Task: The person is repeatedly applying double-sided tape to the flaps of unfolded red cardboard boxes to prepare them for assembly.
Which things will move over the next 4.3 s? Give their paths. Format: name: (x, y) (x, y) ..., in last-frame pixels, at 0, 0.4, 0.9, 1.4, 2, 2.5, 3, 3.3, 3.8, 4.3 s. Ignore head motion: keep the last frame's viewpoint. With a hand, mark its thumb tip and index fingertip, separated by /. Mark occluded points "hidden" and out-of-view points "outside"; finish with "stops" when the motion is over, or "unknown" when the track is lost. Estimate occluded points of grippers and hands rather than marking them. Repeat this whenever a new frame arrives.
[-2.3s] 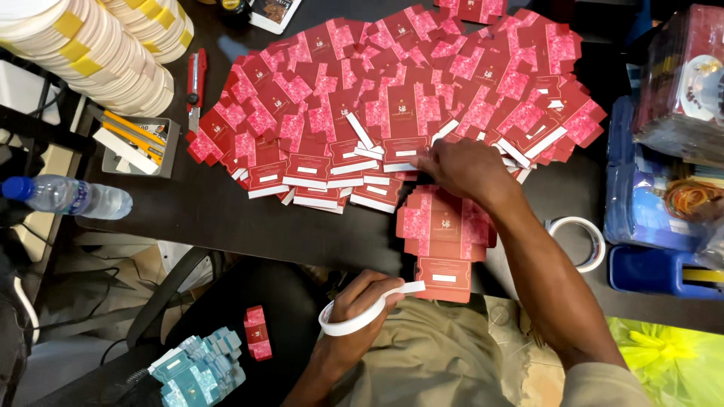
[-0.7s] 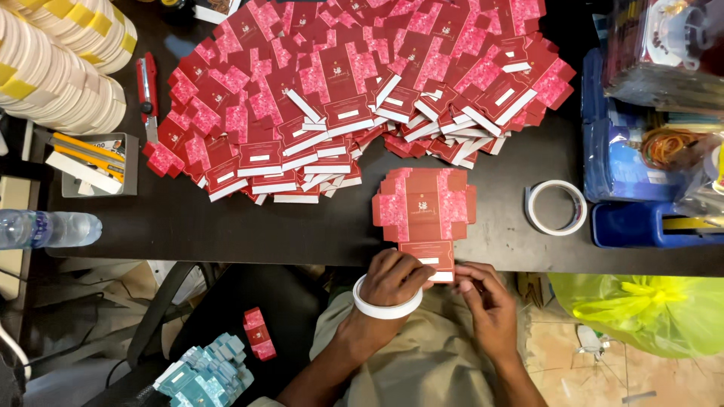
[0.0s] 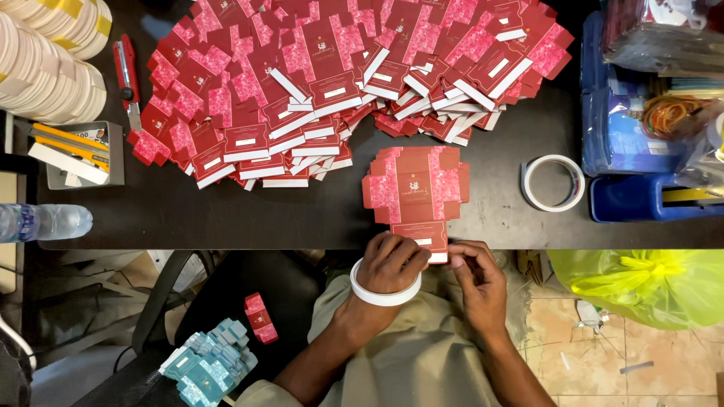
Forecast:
white double-sided tape roll: (385, 283) (380, 282) (352, 271) (351, 271) (347, 271) (347, 278) (317, 270) (307, 270) (362, 269) (377, 282)
flat red box blank: (415, 198) (418, 197) (417, 198) (417, 197) (418, 196) (418, 196) (420, 199) (462, 151) (386, 97) (386, 97)
left hand: (419, 253)/(422, 262) (432, 266)/(425, 257) (391, 253)/(401, 243) (389, 254)/(401, 243) (385, 254)/(397, 243) (380, 271)/(396, 238) (354, 257)/(375, 237) (344, 254)/(362, 239) (408, 262)/(407, 227) (427, 253)/(424, 246)
right hand: (456, 258)/(448, 249) (451, 251)/(453, 247) (449, 251)/(453, 248) (446, 249)/(453, 243) (413, 252)/(404, 230) (398, 256)/(410, 224) (423, 269)/(424, 222) (509, 166)/(496, 165) (417, 271)/(413, 258) (462, 247)/(463, 231)

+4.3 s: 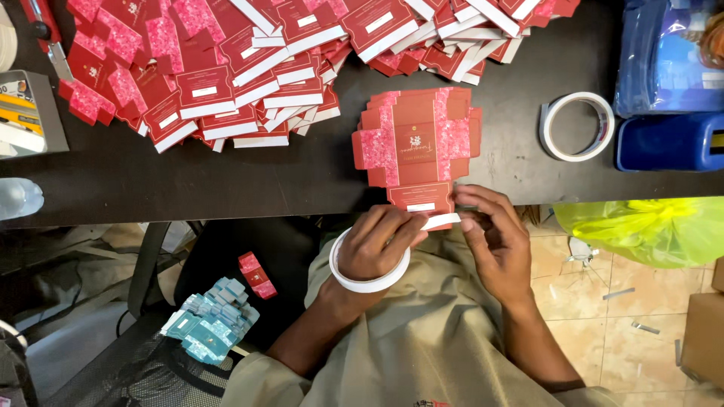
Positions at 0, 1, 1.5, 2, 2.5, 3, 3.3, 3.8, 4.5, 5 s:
white double-sided tape roll: (370, 261) (370, 260) (340, 244) (340, 246) (340, 247) (299, 252) (318, 259) (357, 279) (360, 264) (370, 258)
flat red box blank: (416, 151) (416, 152) (415, 152) (415, 154) (418, 151) (438, 127) (358, 63) (339, 39) stops
flat red box blank: hidden hidden hidden hidden hidden (381, 169) (381, 169) (381, 169) (407, 154) (404, 148)
left hand: (428, 226)/(423, 217) (422, 226)/(420, 220) (384, 223)/(401, 211) (380, 223)/(400, 213) (377, 227)/(391, 212) (340, 225)/(356, 218) (340, 257)/(357, 217) (402, 269)/(413, 235) (414, 232)/(417, 230) (424, 229)/(422, 218)
right hand: (469, 215)/(470, 196) (457, 216)/(454, 198) (450, 218)/(453, 199) (439, 217)/(447, 200) (399, 222)/(398, 195) (456, 202)/(449, 188) (386, 183)/(382, 139) (428, 254)/(420, 225) (466, 240)/(478, 220) (436, 224)/(455, 198)

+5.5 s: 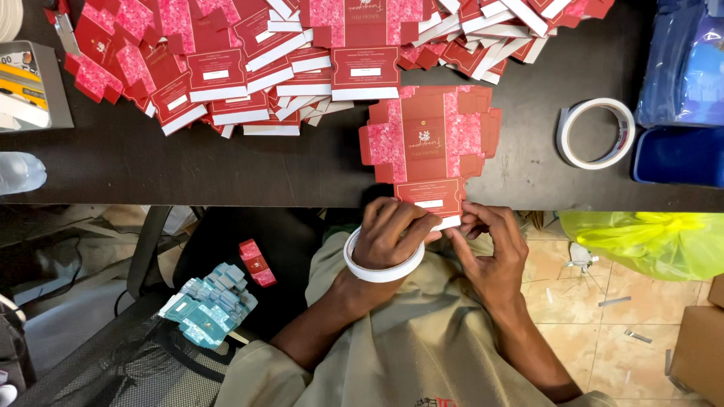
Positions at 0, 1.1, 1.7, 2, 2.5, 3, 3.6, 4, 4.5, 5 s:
white double-sided tape roll: (384, 254) (343, 246) (346, 248) (351, 244) (320, 255) (278, 144) (312, 222) (367, 254) (377, 257) (388, 261)
flat red box blank: (365, 28) (365, 28) (365, 28) (365, 28) (365, 28) (357, 18) (226, 9) stops
flat red box blank: (424, 148) (421, 151) (420, 152) (417, 154) (433, 170) (535, 207) (374, 10) stops
left hand: (443, 231)/(436, 218) (387, 221)/(406, 211) (389, 220)/(407, 210) (387, 223)/(406, 209) (364, 230)/(381, 218) (326, 120)/(336, 89) (323, 219)/(303, 133) (421, 225)/(432, 209) (427, 224)/(429, 218) (435, 218)/(431, 219)
right hand: (451, 225)/(468, 202) (457, 215)/(465, 204) (424, 208)/(445, 191) (402, 218)/(411, 189) (461, 231)/(447, 214) (617, 238)/(607, 222) (410, 205)/(395, 181) (462, 223)/(470, 203) stops

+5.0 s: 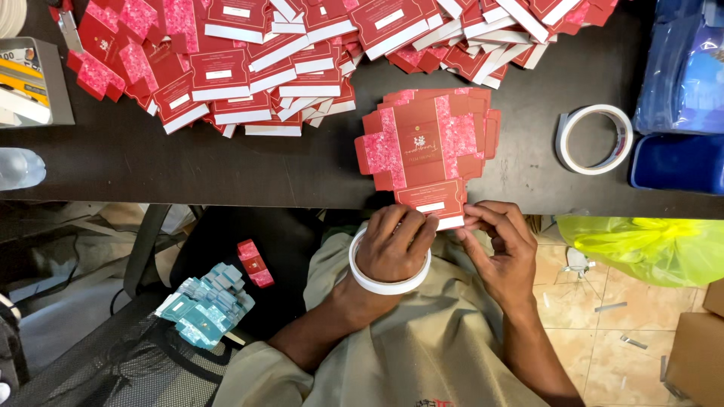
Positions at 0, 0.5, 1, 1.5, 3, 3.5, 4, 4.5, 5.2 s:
white double-sided tape roll: (389, 262) (389, 264) (383, 261) (376, 263) (393, 322) (369, 270) (362, 252) (365, 263) (373, 263)
left hand: (437, 220)/(433, 222) (433, 220)/(433, 222) (430, 225)/(432, 227) (429, 227)/(429, 225) (455, 329)/(465, 329) (427, 236)/(430, 230) (419, 218)/(417, 208) (421, 228)/(420, 217) (416, 218)/(420, 221)
right hand: (460, 228)/(470, 206) (472, 209)/(468, 200) (470, 210)/(466, 203) (456, 204)/(463, 202) (446, 192)/(470, 169) (460, 242)/(456, 232) (458, 227)/(482, 199) (445, 225)/(462, 201) (447, 225)/(460, 205)

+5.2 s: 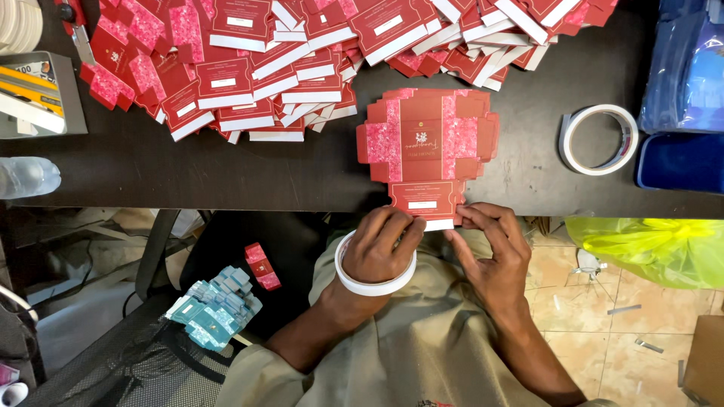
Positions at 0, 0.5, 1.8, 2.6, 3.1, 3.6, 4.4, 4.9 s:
white double-sided tape roll: (374, 265) (372, 265) (376, 263) (346, 253) (342, 247) (343, 251) (332, 257) (324, 259)
left hand: (417, 220)/(421, 223) (423, 228)/(423, 226) (423, 225)/(422, 223) (395, 221)/(399, 210) (385, 213)/(398, 206) (385, 213)/(397, 204) (367, 228)/(389, 209) (364, 223)/(381, 216)
right hand: (448, 227)/(460, 206) (465, 225)/(463, 206) (456, 220)/(461, 205) (454, 212)/(460, 208) (452, 211)/(460, 208) (442, 208)/(456, 196) (395, 223)/(403, 185) (414, 228)/(414, 180)

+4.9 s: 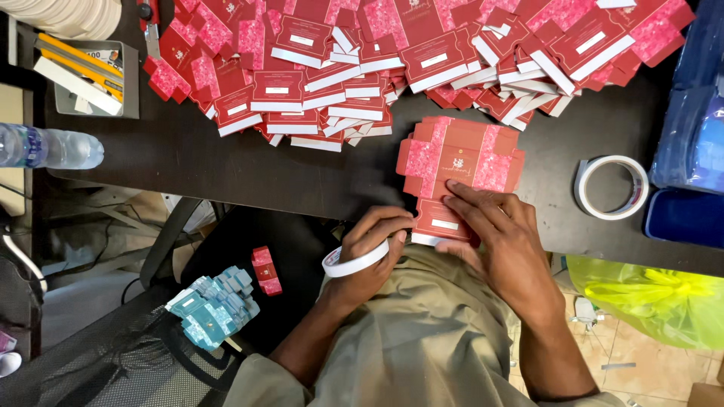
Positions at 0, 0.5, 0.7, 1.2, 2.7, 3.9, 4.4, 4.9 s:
white double-sided tape roll: (355, 259) (354, 285) (365, 281) (354, 285) (359, 272) (374, 268) (373, 266) (391, 253)
flat red box blank: (456, 173) (458, 175) (459, 176) (463, 172) (389, 90) (375, 31) stops
left hand: (397, 230)/(413, 226) (374, 284)/(389, 271) (375, 294)/(382, 288) (367, 296)/(391, 268) (357, 288)/(381, 264) (370, 291)/(391, 272) (388, 307)/(399, 260) (442, 293)/(449, 276)
right hand: (439, 242)/(445, 198) (440, 258)/(447, 202) (439, 257)/(448, 202) (469, 242)/(457, 213) (489, 138)/(486, 122) (464, 91)/(456, 76) (494, 187)/(482, 160) (460, 265)/(444, 239)

